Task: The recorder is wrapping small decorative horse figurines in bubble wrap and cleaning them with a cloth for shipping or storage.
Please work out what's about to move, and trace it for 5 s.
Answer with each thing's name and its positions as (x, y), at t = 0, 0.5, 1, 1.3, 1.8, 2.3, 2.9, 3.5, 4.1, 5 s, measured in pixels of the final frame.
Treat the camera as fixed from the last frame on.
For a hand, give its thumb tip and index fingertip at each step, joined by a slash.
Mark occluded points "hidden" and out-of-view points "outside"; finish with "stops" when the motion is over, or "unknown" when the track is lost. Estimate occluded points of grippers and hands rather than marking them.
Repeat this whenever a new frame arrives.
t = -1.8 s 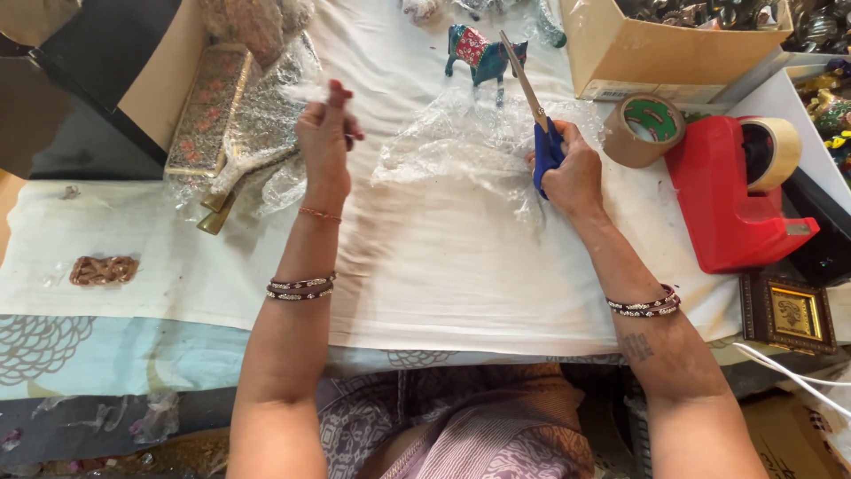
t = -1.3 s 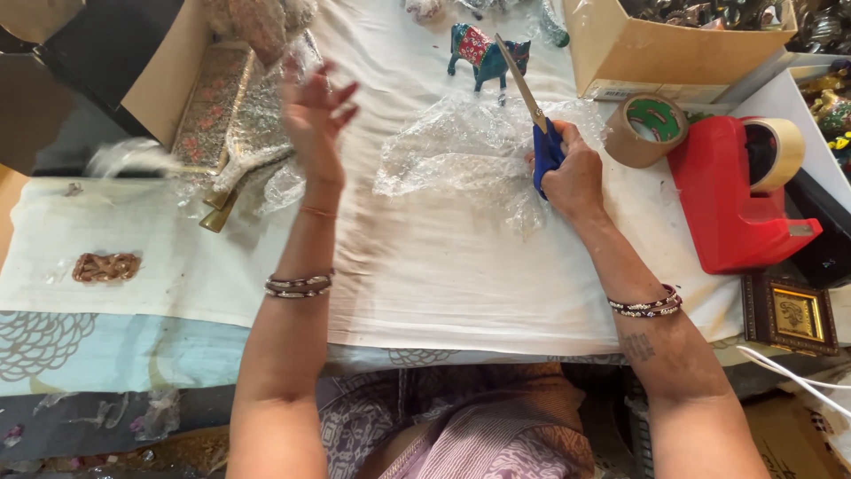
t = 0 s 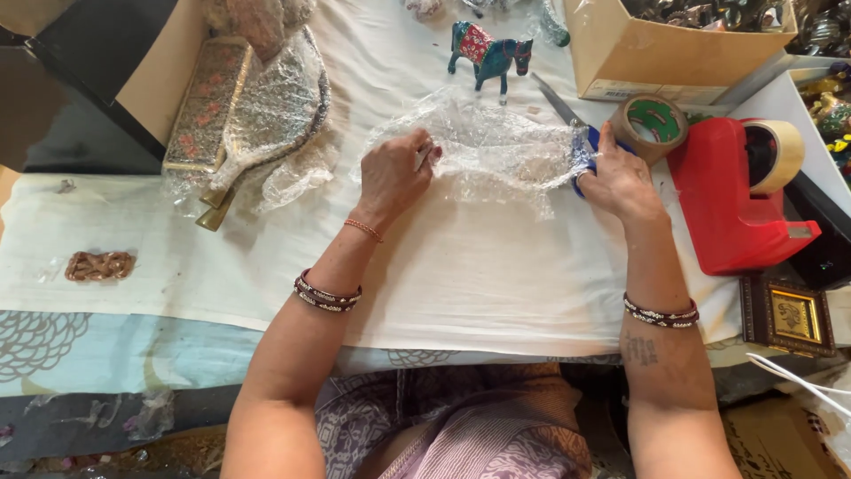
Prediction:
blue-handled scissors: (576, 126) (584, 135) (580, 136) (617, 170) stops
clear bubble wrap sheet: (485, 149) (483, 138) (446, 111) (419, 87) (512, 137) (531, 170) (495, 154) (461, 165) (491, 172) (491, 172)
teal horse figurine with red saddle: (483, 51) (483, 51) (483, 51) (483, 51) (483, 51) (483, 51) (483, 51) (483, 51) (483, 51) (501, 58)
white cleaning cloth: (539, 162) (539, 162) (539, 162) (528, 142) (546, 144) (567, 146) stops
left hand: (438, 149)/(425, 149) (430, 138)/(419, 139) (391, 112)/(388, 127) (365, 95)/(370, 104) (473, 167)/(462, 148) (494, 207)/(478, 194) (444, 154)/(416, 104) (412, 158)/(387, 119) (464, 192)/(450, 145) (481, 86)/(501, 20)
right hand: (587, 176)/(615, 123) (594, 163)/(604, 126) (595, 140)/(603, 127) (521, 173)/(522, 151) (552, 155)/(554, 145) (660, 159)/(667, 108) (559, 151)/(582, 125) (491, 216)/(494, 156) (482, 220)/(486, 158) (477, 219)/(480, 161)

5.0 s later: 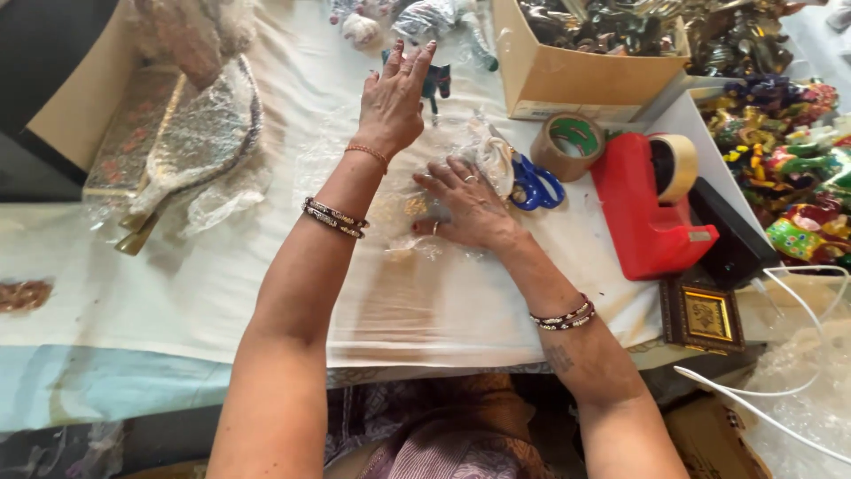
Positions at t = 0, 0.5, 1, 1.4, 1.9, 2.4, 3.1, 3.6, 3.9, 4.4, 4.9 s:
teal horse figurine with red saddle: (425, 77) (412, 94) (436, 172) (419, 175) (408, 192) (417, 179) (408, 200) (413, 198) (414, 197) (424, 197) (422, 197)
left hand: (417, 104)/(430, 43) (417, 103)/(412, 83) (444, 209)/(467, 189) (435, 213)/(443, 183) (401, 167)/(404, 144) (353, 163)/(353, 142) (368, 160)/(340, 122) (402, 143)/(365, 95) (400, 96)/(393, 110) (412, 217)/(417, 208) (428, 240)/(422, 229)
right hand: (416, 231)/(417, 175) (412, 230)/(415, 172) (440, 228)/(439, 174) (444, 218)/(446, 170) (418, 221)/(422, 174) (441, 197)/(433, 165) (428, 214)/(419, 182) (428, 214)/(419, 181) (428, 212)/(420, 179) (449, 206)/(438, 181) (445, 202)/(429, 180)

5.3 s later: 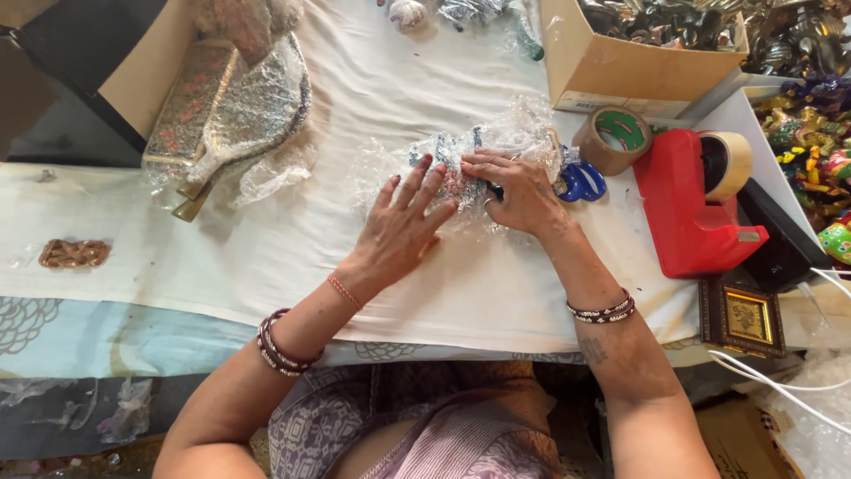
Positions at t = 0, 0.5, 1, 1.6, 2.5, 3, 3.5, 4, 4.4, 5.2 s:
clear bubble wrap sheet: (452, 166) (474, 154) (473, 148) (433, 171) (467, 162) (466, 159) (453, 150) (463, 144) (454, 142) (445, 143)
teal horse figurine with red saddle: (456, 182) (461, 180) (465, 180) (453, 185) (456, 187) (459, 183) (460, 165) (471, 160) (463, 153) (469, 157)
left hand: (436, 242)/(451, 205) (455, 154)/(443, 161) (458, 161)/(451, 150) (407, 135)/(407, 132) (463, 188)/(457, 179) (466, 186)/(435, 142) (462, 190)/(459, 146) (468, 192)/(462, 142) (464, 178)/(454, 140) (471, 182)/(460, 142)
right hand: (491, 192)/(464, 167) (479, 174)/(473, 169) (490, 170)/(493, 147) (475, 189)/(461, 177) (481, 198)/(464, 186) (476, 197)/(481, 162) (471, 192)/(522, 108) (577, 124)/(534, 118) (558, 126)/(539, 119) (535, 139)/(544, 120)

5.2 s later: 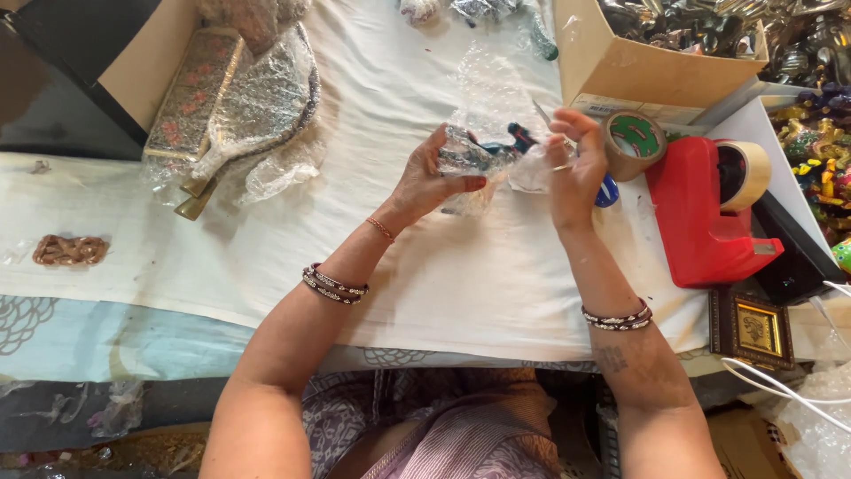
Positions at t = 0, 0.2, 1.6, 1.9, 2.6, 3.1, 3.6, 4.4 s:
clear bubble wrap sheet: (492, 140) (511, 141) (472, 171) (476, 174) (480, 168) (469, 131) (503, 150) (508, 156)
teal horse figurine with red saddle: (483, 154) (504, 161) (472, 178) (476, 178) (480, 170) (468, 135) (503, 148) (506, 156)
left hand: (485, 180)/(475, 139) (490, 191)/(487, 148) (475, 170)/(467, 116) (492, 172)/(469, 148) (496, 205)/(478, 142) (459, 137)/(450, 115) (445, 130)/(477, 142) (466, 153)/(479, 163)
right hand: (552, 137)/(560, 118) (606, 126)/(555, 101) (464, 227)/(474, 143) (469, 218)/(481, 147) (483, 204)/(486, 147) (496, 174)/(545, 105) (520, 165)/(528, 135) (526, 178)/(533, 164)

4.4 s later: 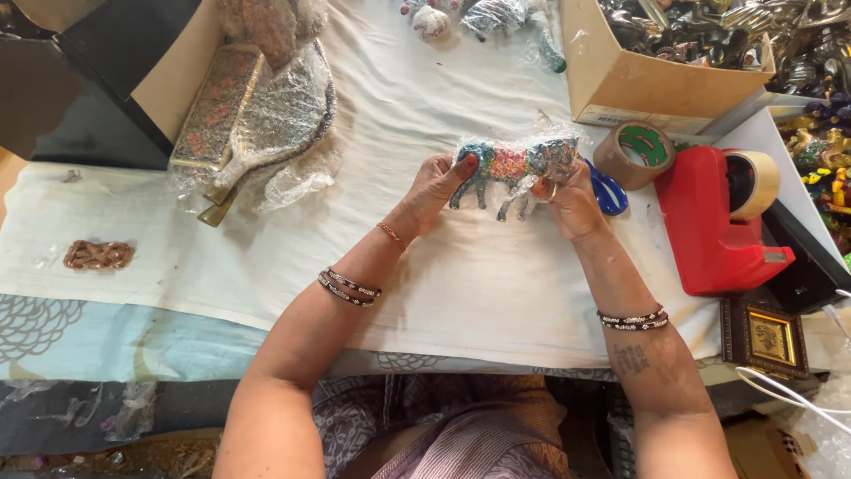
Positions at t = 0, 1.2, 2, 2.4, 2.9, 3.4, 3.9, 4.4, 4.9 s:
clear bubble wrap sheet: (512, 164) (510, 166) (443, 117) (493, 157) (495, 120) outside outside outside outside
teal horse figurine with red saddle: (511, 164) (508, 164) (442, 115) (492, 154) (494, 116) outside outside outside outside
left hand: (471, 160)/(484, 170) (471, 161)/(490, 170) (398, 119)/(432, 121) (451, 145)/(466, 169) (460, 128)/(470, 133) outside outside (495, 5)/outside (508, 161)/(493, 120)
right hand: (530, 185)/(537, 171) (530, 177)/(536, 144) (574, 155)/(581, 140) (509, 175)/(502, 164) (500, 169)/(497, 180) (475, 183)/(471, 187) (461, 195)/(465, 193) (466, 223)/(470, 221) (487, 225)/(494, 225)

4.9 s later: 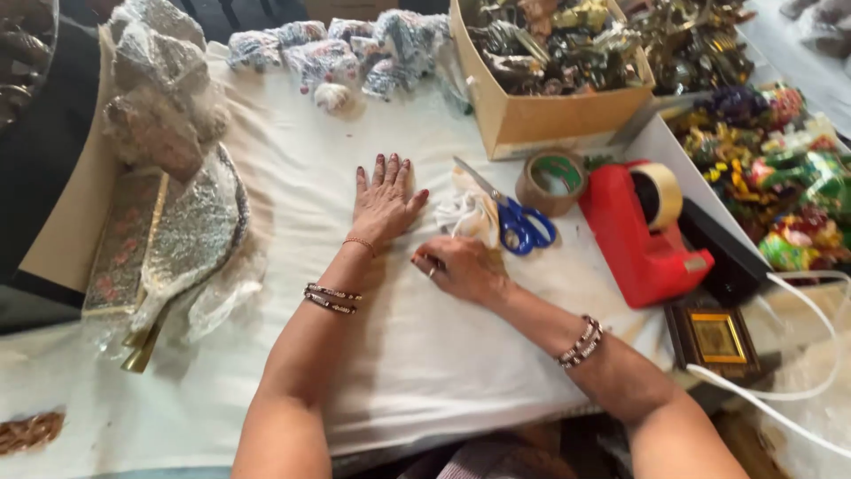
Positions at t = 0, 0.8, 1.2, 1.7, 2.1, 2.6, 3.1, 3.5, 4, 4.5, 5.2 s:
white cleaning cloth: (467, 216) (467, 216) (467, 216) (467, 216) (467, 216) (467, 216) (467, 216) (467, 216) (455, 150) (391, 157) (376, 166)
green horse figurine: (811, 184) (811, 184) (811, 184) (795, 88) (786, 94) (829, 49) (474, 118) (398, 150) (374, 145) (422, 172) (419, 156)
left hand: (425, 192)/(402, 158) (412, 197)/(412, 176) (415, 198)/(416, 181) (418, 201)/(419, 183) (414, 205)/(414, 185) (417, 206)/(415, 188) (413, 184)/(366, 127) (406, 176)/(387, 151) (379, 155)/(354, 143) (410, 198)/(401, 178) (414, 202)/(402, 179)
right hand: (416, 259)/(423, 257) (438, 205)/(443, 201) (496, 245)/(498, 223) (775, 91)/(815, 78) (750, 109)/(804, 81) (827, 59)/(850, 48) (513, 125)/(496, 96) (458, 105)/(432, 118) (468, 169)/(446, 155) (390, 185)/(384, 163) (384, 197)/(371, 179)

